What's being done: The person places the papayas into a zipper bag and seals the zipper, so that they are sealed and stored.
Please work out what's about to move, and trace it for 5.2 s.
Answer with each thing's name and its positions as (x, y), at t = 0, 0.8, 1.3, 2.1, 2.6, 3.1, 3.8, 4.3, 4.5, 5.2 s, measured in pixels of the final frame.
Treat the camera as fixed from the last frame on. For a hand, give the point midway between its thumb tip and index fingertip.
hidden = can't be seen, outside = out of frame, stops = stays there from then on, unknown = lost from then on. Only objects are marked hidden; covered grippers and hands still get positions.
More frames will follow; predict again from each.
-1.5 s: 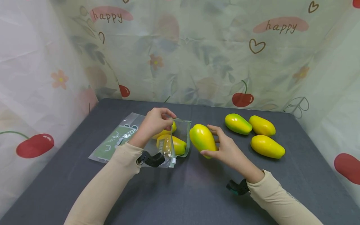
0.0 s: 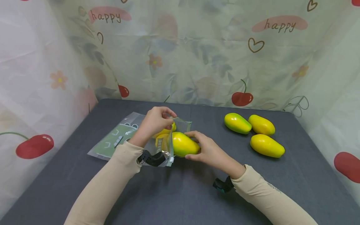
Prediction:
yellow-green papaya: (184, 144) (176, 143) (173, 144) (165, 146) (161, 148) (157, 149) stops
right hand: (185, 144) (183, 143) (182, 143) (177, 146) (177, 148) (178, 148) (198, 136) (228, 123) (239, 121) (259, 126)

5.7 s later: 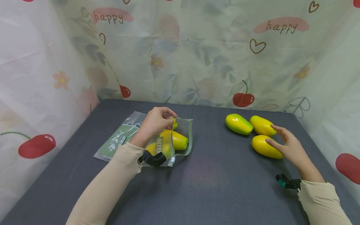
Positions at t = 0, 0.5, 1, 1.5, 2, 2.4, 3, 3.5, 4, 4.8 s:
yellow papaya: (267, 147) (267, 147) (266, 149) (265, 150) (263, 146) (257, 140) (244, 130) (228, 128) (207, 135) (191, 142)
right hand: (265, 131) (265, 136) (263, 140) (259, 143) (259, 139) (254, 133) (241, 125) (226, 125) (205, 131) (189, 138)

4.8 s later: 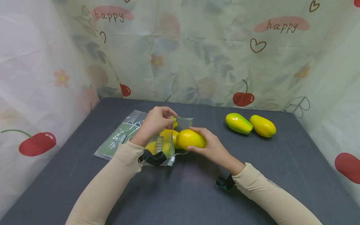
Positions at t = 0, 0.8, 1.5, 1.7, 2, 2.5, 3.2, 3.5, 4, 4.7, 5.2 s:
yellow papaya: (191, 140) (184, 139) (180, 141) (179, 141) (177, 141) (173, 141) (168, 142) (167, 144) (167, 146) stops
right hand: (188, 137) (182, 136) (181, 139) (182, 139) (183, 140) (181, 140) (180, 142) (179, 145) (180, 149) (197, 132) (228, 111)

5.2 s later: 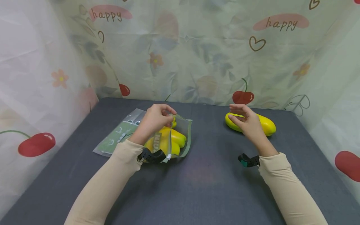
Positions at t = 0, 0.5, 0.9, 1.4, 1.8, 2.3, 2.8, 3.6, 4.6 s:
yellow papaya with green patch: (236, 122) (236, 122) (236, 122) (238, 121) (236, 123) (229, 121) (218, 120) (203, 126) (185, 136)
right hand: (227, 111) (236, 107) (236, 111) (234, 116) (233, 118) (226, 116) (215, 116) (201, 124) (184, 135)

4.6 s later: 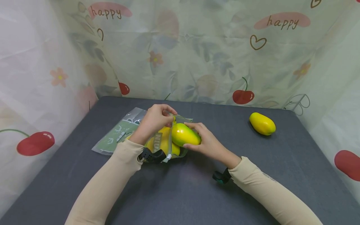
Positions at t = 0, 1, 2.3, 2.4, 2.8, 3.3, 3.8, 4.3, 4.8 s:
yellow papaya with green patch: (186, 136) (177, 130) (168, 131) (168, 131) (158, 133) stops
right hand: (184, 134) (184, 131) (178, 133) (178, 134) (177, 138) (182, 135) (193, 128) (215, 114) (243, 103)

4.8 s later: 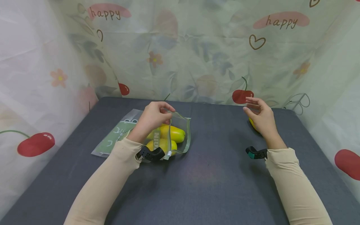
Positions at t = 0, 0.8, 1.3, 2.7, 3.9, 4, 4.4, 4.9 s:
yellow papaya: (254, 124) (254, 124) (261, 123) (256, 117) (238, 112) (236, 113) (228, 115) (218, 120)
right hand: (242, 103) (264, 108) (262, 118) (256, 112) (240, 109) (238, 110) (230, 112) (218, 118)

